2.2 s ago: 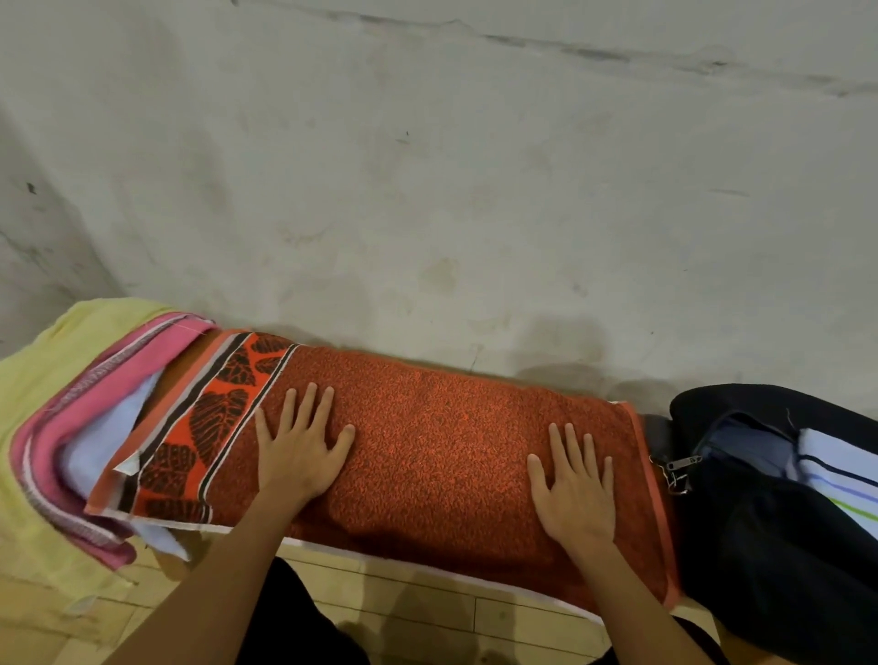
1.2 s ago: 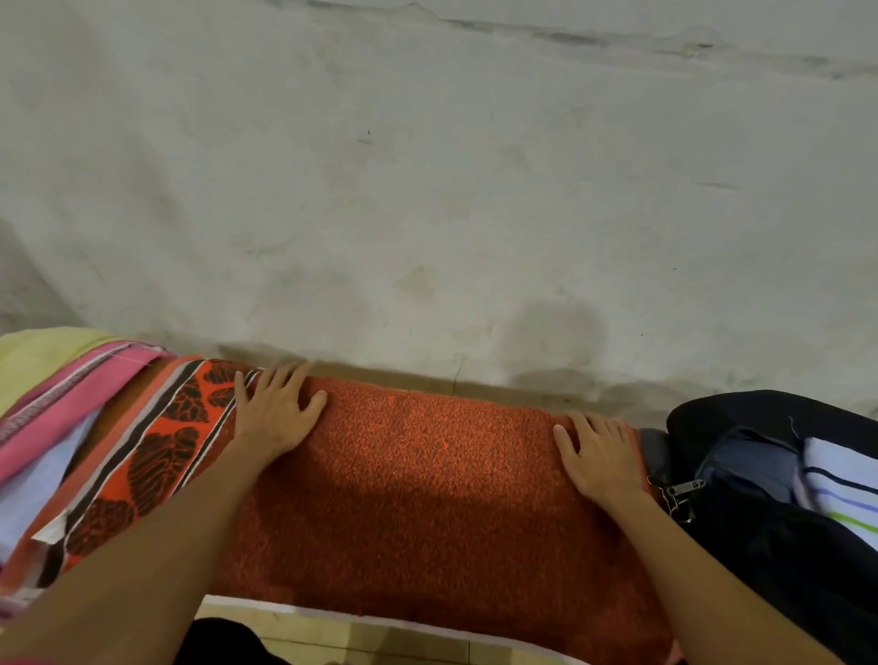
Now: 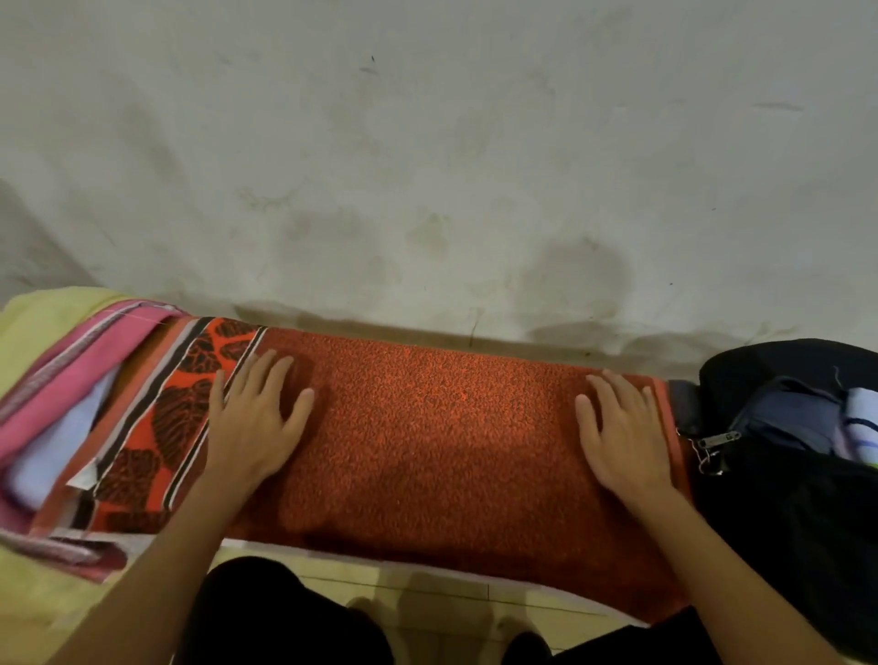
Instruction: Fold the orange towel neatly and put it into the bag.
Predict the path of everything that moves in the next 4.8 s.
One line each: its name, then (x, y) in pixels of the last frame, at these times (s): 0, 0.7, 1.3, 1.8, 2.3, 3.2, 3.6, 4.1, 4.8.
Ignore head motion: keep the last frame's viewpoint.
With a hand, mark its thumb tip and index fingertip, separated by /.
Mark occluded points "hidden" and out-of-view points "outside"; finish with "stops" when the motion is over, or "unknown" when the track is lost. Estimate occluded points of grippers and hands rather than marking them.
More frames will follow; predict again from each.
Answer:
left hand: (304, 393)/(285, 367) (240, 447)/(214, 412) (231, 446)/(169, 406) (160, 475)/(101, 458) (152, 478)/(103, 473) (168, 472)/(132, 471) (191, 473)/(124, 440) (205, 478)/(121, 439) (84, 463)/(65, 476)
right hand: (584, 398)/(593, 381) (578, 485)/(603, 433) (577, 480)/(606, 429) (576, 483)/(605, 429) (575, 480)/(604, 429) (488, 462)/(514, 405) (299, 467)/(316, 404) (266, 460)/(287, 401) (280, 431)/(295, 403)

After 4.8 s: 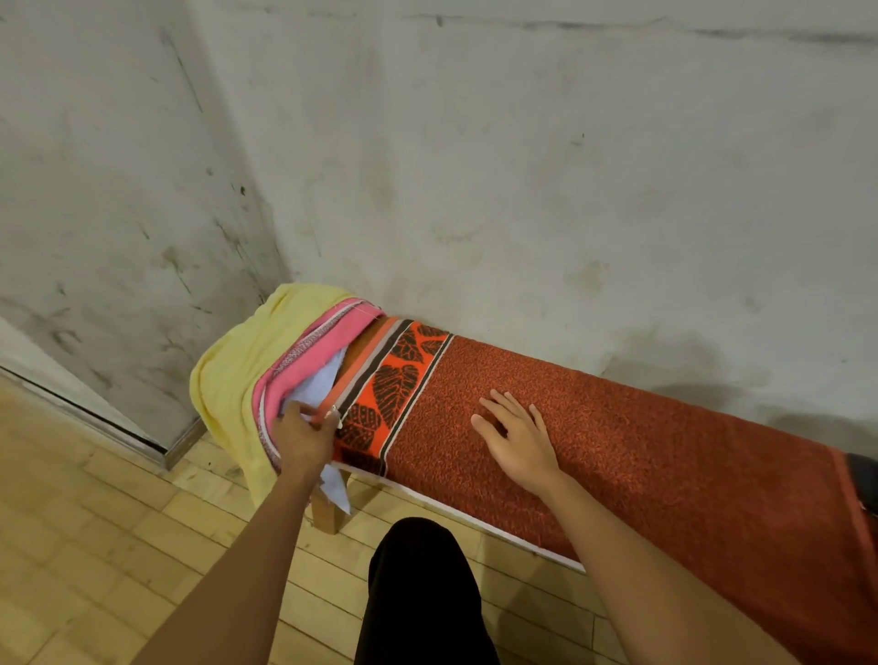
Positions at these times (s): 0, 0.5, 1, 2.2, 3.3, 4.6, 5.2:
orange towel with leaf-pattern border: (583, 466) (583, 470) (630, 482) (667, 480) (584, 449) (620, 455) (623, 458)
left hand: (332, 408)/(318, 415) (348, 414)/(339, 424) (446, 449)/(475, 426) (854, 546)/(849, 497) (599, 498)/(593, 484) (519, 509)/(542, 472) (537, 478)/(530, 469)
right hand: (475, 415)/(478, 398) (480, 415)/(476, 405) (434, 372)/(469, 341) (780, 350)/(768, 364) (740, 503)/(726, 500) (757, 542)/(753, 552) (782, 540)/(771, 545)

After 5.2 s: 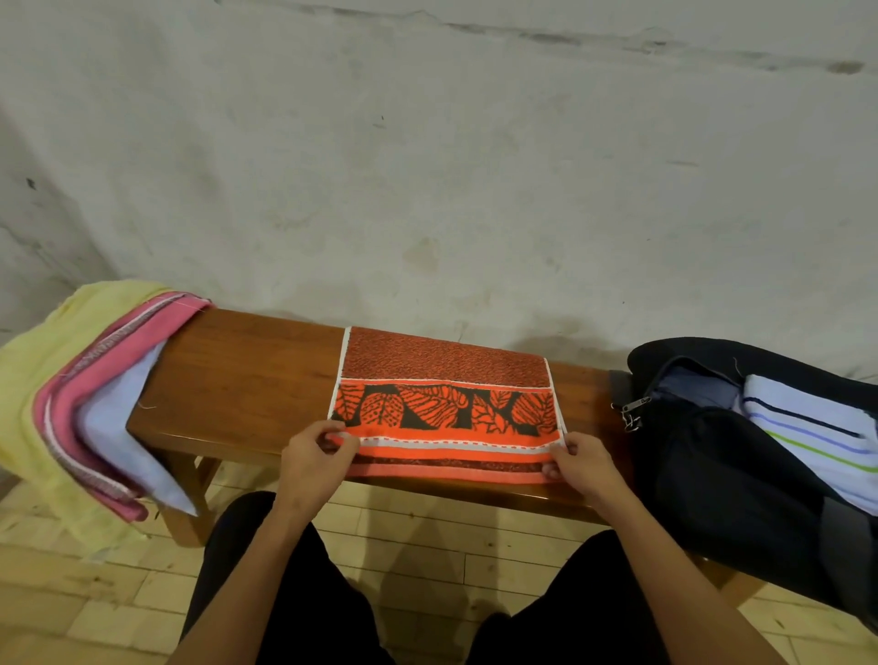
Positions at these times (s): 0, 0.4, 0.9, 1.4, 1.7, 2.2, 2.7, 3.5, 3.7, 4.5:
orange towel with leaf-pattern border: (447, 406) (449, 407) (456, 408) (459, 413) (461, 414) (460, 419) (453, 425) stops
left hand: (351, 433)/(346, 427) (338, 443)/(343, 445) (347, 473)/(356, 468) (346, 463)/(344, 477) (349, 455)/(348, 468) (349, 456)/(349, 465) (342, 451)/(349, 446) (344, 466)/(349, 479) (343, 464)/(352, 472) (328, 470)/(339, 472)
right hand: (555, 444)/(548, 450) (571, 441)/(564, 457) (576, 460)/(576, 472) (576, 469)/(579, 479) (571, 474)/(579, 480) (566, 480)/(575, 485) (562, 483)/(568, 487) (567, 490)/(577, 497) (574, 479)/(580, 487) (585, 479)/(585, 480)

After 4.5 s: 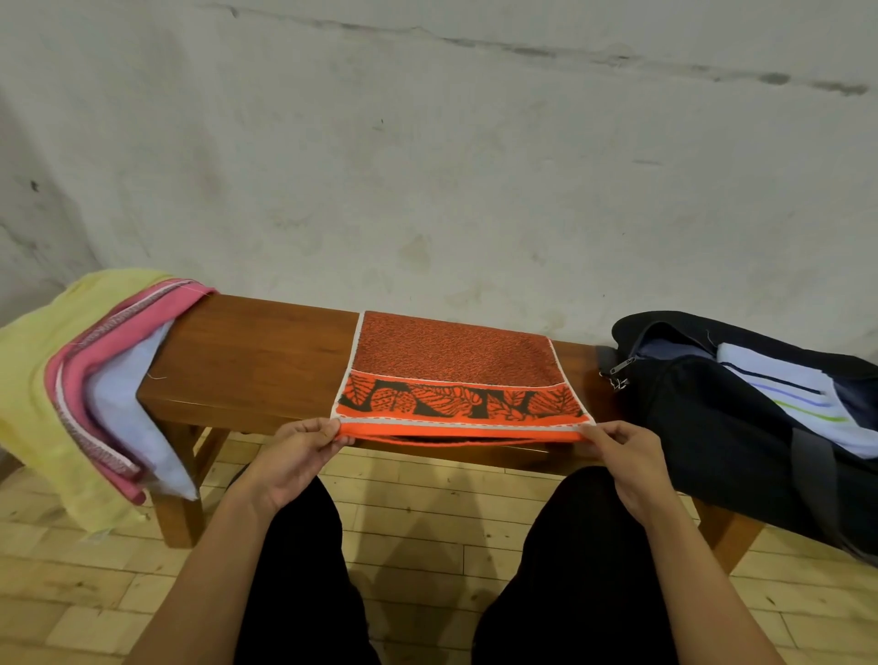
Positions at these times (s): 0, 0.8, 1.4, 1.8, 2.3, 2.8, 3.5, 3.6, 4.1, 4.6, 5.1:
orange towel with leaf-pattern border: (458, 381) (459, 382) (456, 383) (460, 385) (462, 372) (474, 264) (471, 320) (467, 345) (462, 381) (462, 382) (463, 398)
left hand: (340, 425)/(350, 427) (346, 429)/(351, 427) (339, 427)/(341, 419) (347, 455)/(352, 428) (341, 390)/(351, 391) (353, 194)/(362, 203) (358, 287)/(365, 293) (359, 318)/(368, 324) (354, 385)/(364, 385) (352, 364)/(359, 372) (352, 363)/(360, 367)
right hand: (581, 426)/(580, 428) (580, 430)/(588, 429) (575, 430)/(577, 424) (577, 443)/(573, 435) (585, 401)/(579, 400) (599, 229)/(602, 233) (586, 307)/(581, 317) (578, 342)/(571, 354) (570, 407)/(563, 412) (567, 381)/(561, 393) (571, 376)/(564, 387)

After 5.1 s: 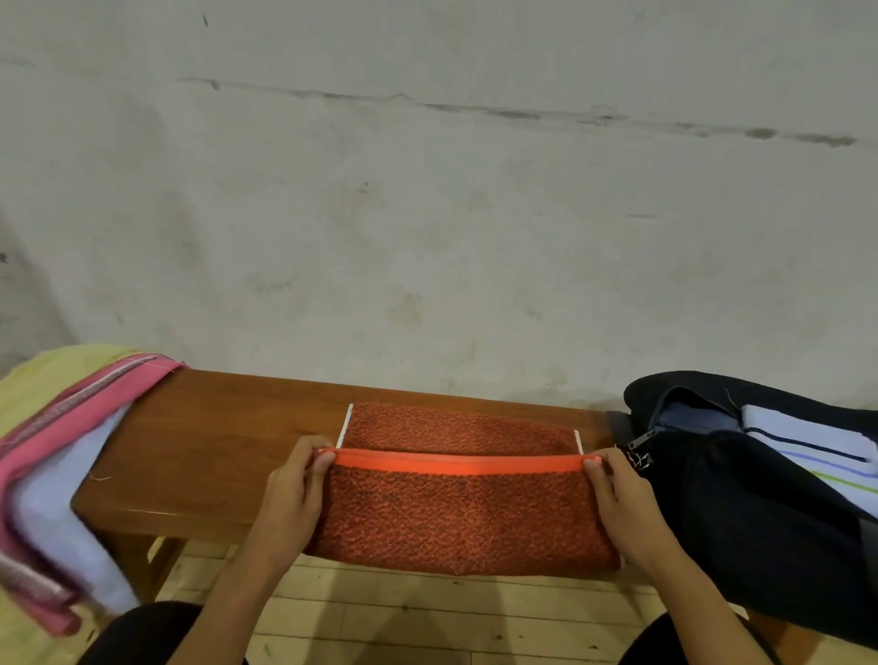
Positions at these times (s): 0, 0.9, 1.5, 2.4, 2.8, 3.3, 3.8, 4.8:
left hand: (330, 455)/(339, 459) (330, 452)/(338, 461) (345, 424)/(342, 436) (344, 417)/(348, 424) (346, 404)/(346, 413) (351, 417)/(352, 415) (347, 415)/(355, 416) (345, 412)/(351, 417)
right hand: (586, 458)/(580, 471) (585, 459)/(583, 482) (574, 438)/(579, 461) (561, 427)/(566, 444) (560, 416)/(563, 428) (550, 429)/(552, 428) (562, 425)/(559, 432) (562, 424)/(556, 432)

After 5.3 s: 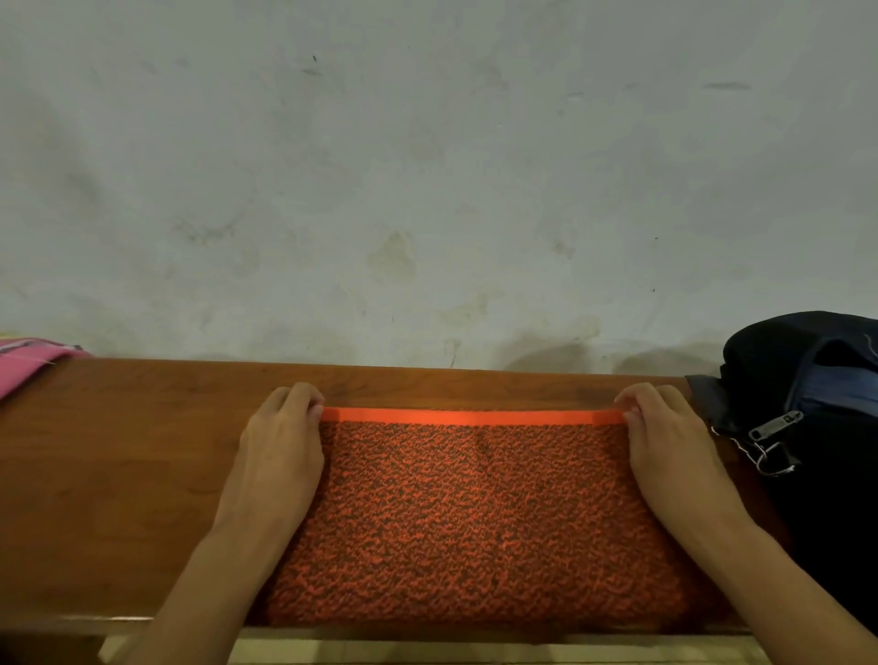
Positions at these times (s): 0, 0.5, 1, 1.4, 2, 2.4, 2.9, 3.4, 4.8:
orange towel with leaf-pattern border: (483, 516) (479, 511) (479, 511) (476, 511) (469, 539) (464, 532) (464, 530) (461, 512) (449, 499)
left hand: (312, 411)/(321, 410) (471, 487)/(465, 430) (460, 475)/(446, 401) (416, 437)/(409, 406) (403, 430)/(402, 434) (397, 419)/(392, 422) (383, 440)/(395, 432) (464, 470)/(459, 412) (358, 439)/(338, 379)
right hand: (632, 415)/(619, 407) (477, 479)/(468, 421) (498, 477)/(498, 407) (534, 444)/(532, 404) (522, 431)/(521, 433) (522, 434)/(528, 439) (533, 431)/(514, 406) (476, 475)/(466, 416) (538, 460)/(554, 393)

